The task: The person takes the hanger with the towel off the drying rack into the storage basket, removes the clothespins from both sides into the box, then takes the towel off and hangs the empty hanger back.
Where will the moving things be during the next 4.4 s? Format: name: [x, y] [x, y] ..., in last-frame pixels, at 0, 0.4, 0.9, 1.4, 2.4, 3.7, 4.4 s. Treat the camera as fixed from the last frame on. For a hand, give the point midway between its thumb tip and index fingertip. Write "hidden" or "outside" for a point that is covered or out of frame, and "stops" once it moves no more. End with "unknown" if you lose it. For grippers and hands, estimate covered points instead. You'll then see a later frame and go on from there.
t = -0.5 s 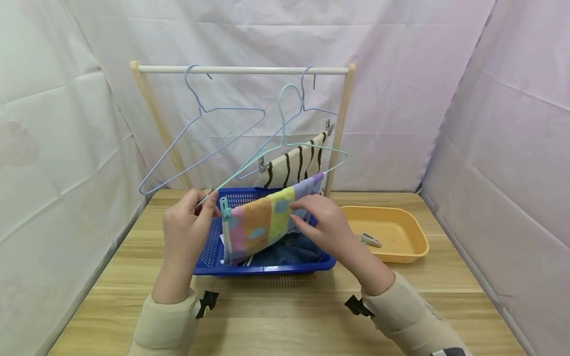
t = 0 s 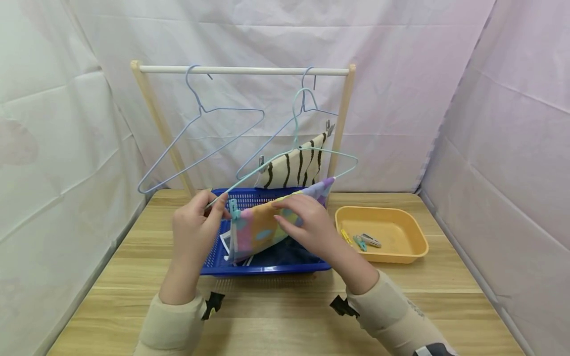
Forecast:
mint green wire hanger: [297, 148] [305, 152] [314, 157] [320, 163] [315, 162] [311, 162] [301, 156]
pastel polka-dot towel: [272, 222] [268, 227] [266, 237] [265, 241] [259, 243] [260, 244] [271, 236]
teal clothespin: [234, 210] [241, 211] [247, 215] [251, 217] [252, 227] [257, 228] [268, 225]
left hand: [221, 204] [229, 205] [236, 210] [240, 211] [235, 211] [232, 210] [223, 210]
right hand: [273, 214] [268, 214] [258, 213] [252, 218] [252, 230] [259, 231] [271, 227]

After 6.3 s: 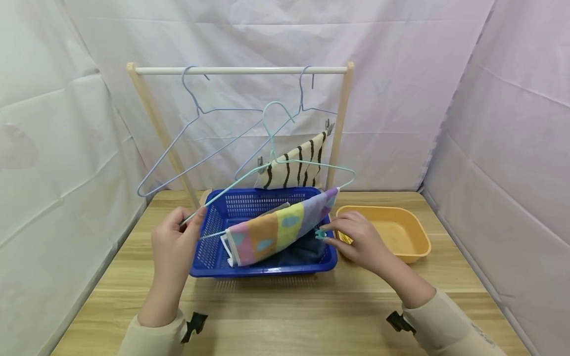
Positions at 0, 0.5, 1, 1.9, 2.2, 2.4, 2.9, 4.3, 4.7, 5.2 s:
mint green wire hanger: [274, 161] [270, 161] [265, 157] [258, 151] [254, 150] [255, 151] [256, 152] [257, 141] [260, 136] [265, 127]
pastel polka-dot towel: [281, 227] [280, 228] [276, 224] [271, 220] [271, 219] [272, 221] [273, 222] [276, 214] [278, 212] [284, 211]
teal clothespin: [322, 234] [338, 235] [351, 232] [369, 228] [373, 229] [378, 232] [381, 240] [370, 244] hidden hidden
left hand: [196, 220] [192, 220] [190, 219] [191, 218] [189, 218] [188, 219] [188, 221] [185, 212] [184, 207] [186, 198]
right hand: [324, 238] [338, 238] [355, 237] [372, 232] [376, 232] [378, 235] [382, 237] [370, 233] [356, 231] [340, 229]

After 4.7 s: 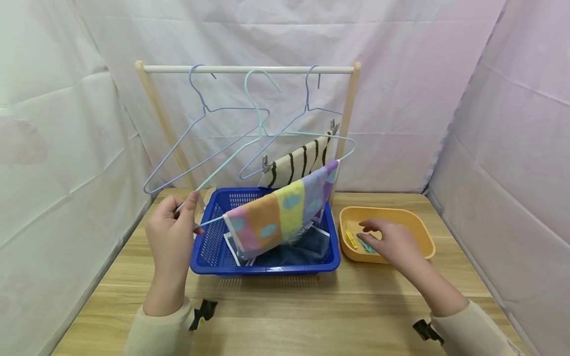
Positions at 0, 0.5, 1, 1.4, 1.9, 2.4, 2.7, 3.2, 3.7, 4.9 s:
mint green wire hanger: [265, 135] [271, 126] [286, 128] [291, 131] [300, 140] [301, 144] [300, 143] [297, 142] [294, 138] [267, 115]
pastel polka-dot towel: [282, 212] [288, 211] [296, 212] [296, 216] [297, 222] [296, 225] [296, 225] [295, 227] [293, 226] [288, 210]
left hand: [190, 205] [191, 195] [202, 193] [205, 198] [210, 202] [211, 204] [211, 203] [209, 202] [207, 200] [190, 189]
right hand: [360, 232] [344, 230] [327, 218] [319, 210] [310, 202] [311, 201] [311, 203] [310, 211] [309, 215] [303, 215]

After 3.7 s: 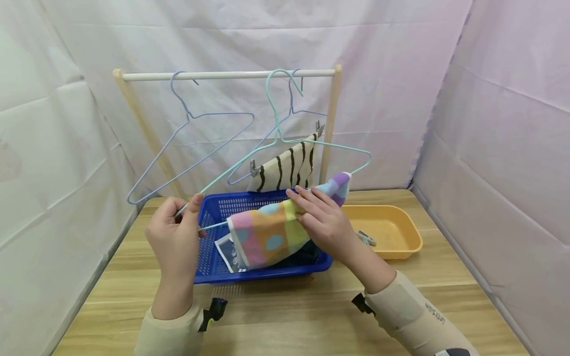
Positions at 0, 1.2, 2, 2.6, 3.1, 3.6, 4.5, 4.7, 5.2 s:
mint green wire hanger: [280, 140] [251, 119] [236, 121] [233, 125] [231, 125] [223, 123] [224, 124] [225, 126] [210, 128]
pastel polka-dot towel: [283, 227] [277, 212] [271, 211] [269, 210] [268, 211] [268, 208] [277, 242] [277, 242] [282, 242]
left hand: [194, 207] [177, 196] [165, 197] [162, 197] [159, 198] [154, 198] [154, 202] [152, 205] [139, 210]
right hand: [298, 216] [293, 216] [288, 223] [293, 232] [297, 238] [300, 243] [290, 242] [291, 237] [303, 225]

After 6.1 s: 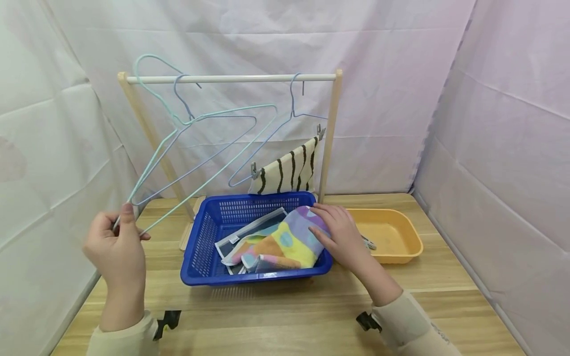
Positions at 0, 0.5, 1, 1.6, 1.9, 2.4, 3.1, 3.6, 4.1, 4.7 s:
mint green wire hanger: [183, 127] [194, 120] [215, 116] [223, 117] [225, 122] stops
left hand: [126, 214] [151, 204] [165, 194] [177, 186] [179, 187] [181, 189] [177, 190] [167, 185] [167, 177] [209, 170]
right hand: [310, 220] [304, 214] [298, 212] [293, 212] [291, 213] [291, 215] [297, 218] [303, 217] [310, 215] [322, 217]

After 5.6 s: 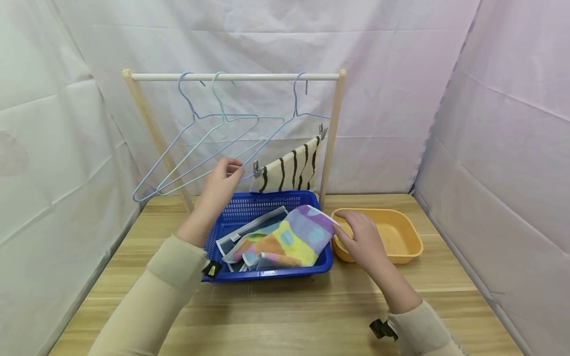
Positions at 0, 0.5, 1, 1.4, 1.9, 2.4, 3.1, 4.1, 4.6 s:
blue wire hanger: [296, 116] [296, 116] [296, 116] [297, 116] [294, 110] [288, 98] [270, 96] [248, 121] [247, 139]
cream towel with dark stripes: [289, 169] [289, 169] [290, 169] [290, 169] [289, 167] [286, 163] [282, 164] [272, 193] [272, 205]
gray clothespin: [256, 169] [256, 169] [257, 170] [257, 169] [256, 165] [254, 160] [248, 168] [226, 201] [220, 218]
gray clothespin: [322, 131] [322, 131] [322, 131] [323, 131] [323, 128] [321, 117] [314, 111] [308, 131] [311, 150]
left hand: [241, 166] [248, 167] [250, 167] [251, 168] [249, 164] [245, 159] [233, 168] [206, 201] [198, 216]
right hand: [334, 222] [333, 224] [331, 223] [328, 221] [325, 213] [320, 206] [315, 200] [322, 205] [332, 209]

